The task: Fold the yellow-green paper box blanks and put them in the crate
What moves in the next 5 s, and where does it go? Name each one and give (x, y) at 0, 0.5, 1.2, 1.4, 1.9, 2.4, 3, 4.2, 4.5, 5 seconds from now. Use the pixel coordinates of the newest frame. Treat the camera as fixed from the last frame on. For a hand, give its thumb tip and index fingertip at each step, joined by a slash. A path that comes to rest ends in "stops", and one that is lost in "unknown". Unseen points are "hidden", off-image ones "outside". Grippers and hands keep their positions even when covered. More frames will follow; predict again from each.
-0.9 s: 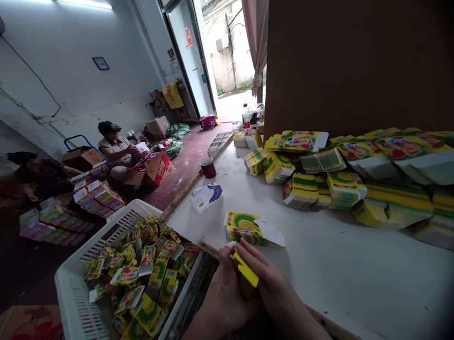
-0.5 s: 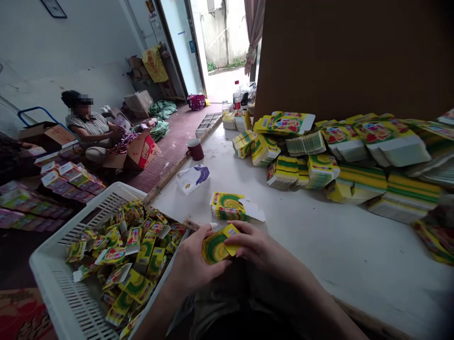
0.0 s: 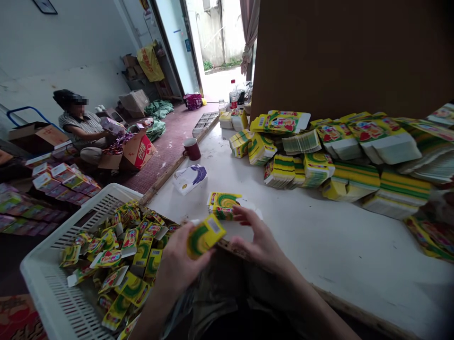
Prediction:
yellow-green paper box: (228, 201) (230, 199) (215, 232) (207, 230) (224, 238) (221, 225) (225, 243) (155, 229) hidden hidden
yellow-green paper box: hidden hidden (234, 202) (234, 202) (234, 202) (234, 202) (234, 202) (229, 203) (229, 200) (212, 234)
left hand: (207, 244)/(190, 221) (202, 244)/(197, 232) (209, 230)/(220, 217) (192, 224)/(209, 222) (216, 230)/(211, 221) (229, 247)/(213, 214) (231, 253)/(220, 226) (162, 243)/(137, 229) (214, 250)/(212, 237) (213, 230)/(219, 224)
right hand: (230, 232)/(232, 208) (238, 210)/(237, 207) (225, 239)/(231, 242) (217, 253)/(224, 249) (231, 235)/(235, 242) (238, 234)/(243, 205) (234, 241)/(220, 224) (239, 210)/(239, 207) (241, 210)/(243, 213) (225, 242)/(232, 244)

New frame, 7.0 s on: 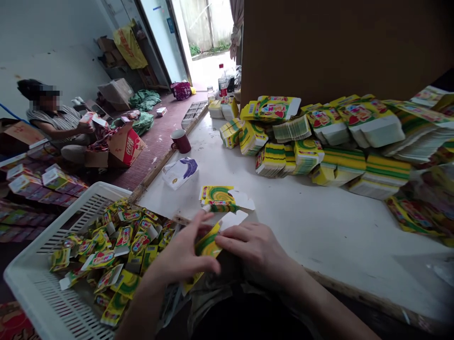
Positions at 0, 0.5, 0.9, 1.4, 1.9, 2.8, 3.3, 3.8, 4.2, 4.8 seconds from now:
yellow-green paper box: (209, 247) (220, 229) (219, 237) (216, 233) (214, 238) (145, 223) stops
yellow-green paper box: (224, 195) (224, 195) (224, 195) (224, 195) (224, 195) (222, 192) (209, 219) (211, 213) (215, 216) (217, 221)
left hand: (209, 255)/(210, 210) (225, 241)/(215, 220) (225, 247)/(217, 218) (218, 248)/(215, 220) (212, 249)/(208, 221) (195, 237)/(192, 229) (222, 220)/(226, 212) (219, 211)/(228, 204) (222, 213)/(229, 209) (213, 221)/(216, 213)
right hand: (227, 245)/(216, 243) (225, 221)/(219, 217) (226, 237)/(214, 220) (223, 241)/(211, 216) (227, 248)/(216, 243) (229, 205)/(231, 197) (224, 231)/(234, 230) (227, 225)/(232, 229) (225, 230)/(234, 232) (223, 228)/(223, 220)

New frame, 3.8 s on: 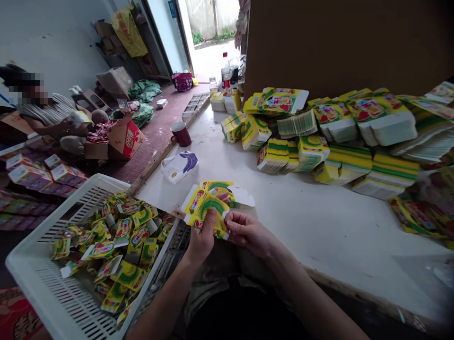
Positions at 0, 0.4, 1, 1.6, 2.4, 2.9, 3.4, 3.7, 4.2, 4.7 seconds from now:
yellow-green paper box: (209, 210) (213, 212) (215, 218) (218, 230) (222, 230) (216, 232) (167, 232) (142, 232) stops
yellow-green paper box: (226, 192) (226, 192) (226, 192) (226, 192) (226, 192) (226, 192) (219, 191) (218, 194) (212, 242) (203, 222)
left hand: (217, 207)/(227, 200) (221, 209)/(228, 205) (210, 217)/(214, 209) (229, 249)/(216, 209) (224, 237)/(214, 212) (219, 244)/(208, 215) unknown
right hand: (225, 222)/(230, 226) (223, 226)/(232, 229) (220, 224)/(221, 216) (232, 235)/(223, 222) (226, 228)/(216, 204) (223, 245)/(214, 237) (231, 200)/(232, 192) (232, 202)/(232, 201) (219, 234)/(226, 233) (212, 246)/(220, 235)

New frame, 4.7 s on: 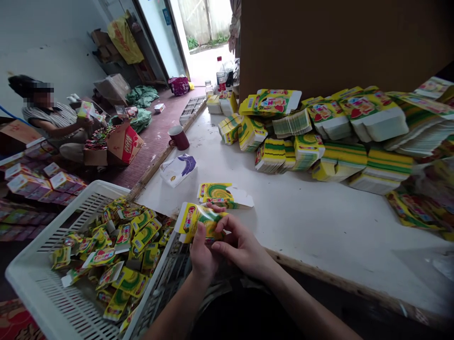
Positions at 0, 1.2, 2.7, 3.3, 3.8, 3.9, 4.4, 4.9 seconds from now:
yellow-green paper box: (202, 223) (214, 224) (215, 230) (111, 221) (102, 233) stops
yellow-green paper box: (223, 193) (223, 193) (223, 193) (218, 193) (214, 194) (203, 214) (196, 232) (198, 225)
left hand: (197, 217)/(209, 206) (225, 244)/(210, 213) (219, 242)/(208, 213) (110, 226)/(134, 211) (200, 212)/(204, 216) (204, 213)/(211, 211) (190, 223)/(204, 211) (186, 236)/(204, 217)
right hand: (212, 247)/(220, 236) (223, 237)/(218, 214) (225, 239)/(214, 232) (230, 202)/(229, 194) (231, 204)/(230, 204) (226, 216)/(228, 214) (215, 245)/(217, 240) (210, 243)/(214, 222)

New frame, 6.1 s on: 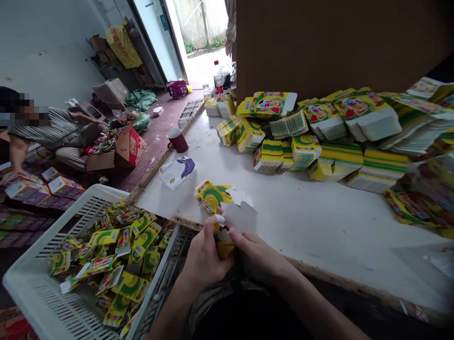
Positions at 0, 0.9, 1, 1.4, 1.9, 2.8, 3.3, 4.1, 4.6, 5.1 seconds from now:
yellow-green paper box: (227, 236) (218, 232) (215, 229) (186, 238) (148, 251) stops
yellow-green paper box: (214, 198) (214, 198) (214, 198) (214, 200) (190, 226) (189, 235) (198, 225) (219, 225) (216, 233) (214, 230)
left hand: (230, 247)/(222, 220) (222, 246)/(210, 215) (215, 239)/(201, 211) (157, 213)/(168, 211) (179, 220)/(188, 202) (184, 242)/(184, 215) (183, 226)/(197, 215) (230, 244)/(210, 212) (230, 247)/(223, 221) (219, 242)/(205, 217)
right hand: (226, 237)/(213, 220) (224, 246)/(215, 226) (220, 239)/(218, 206) (223, 204)/(224, 197) (217, 219)/(216, 211) (200, 246)/(216, 243) (207, 245)/(214, 229) (232, 224)/(232, 198) (221, 245)/(212, 213) (228, 235)/(218, 229)

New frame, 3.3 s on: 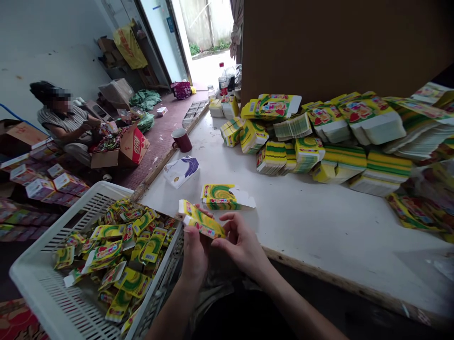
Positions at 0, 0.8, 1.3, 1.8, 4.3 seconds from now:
yellow-green paper box: (202, 222) (223, 222) (219, 230) (217, 227) hidden
yellow-green paper box: (226, 195) (226, 195) (226, 195) (226, 195) (215, 222)
left hand: (188, 223)/(201, 213) (233, 241)/(213, 211) (233, 245)/(225, 220) (221, 240)/(209, 215) (200, 224)/(208, 212)
right hand: (211, 242)/(217, 227) (235, 222)/(236, 196) (224, 242)/(216, 211) (231, 232)/(221, 226) (222, 233)/(222, 225)

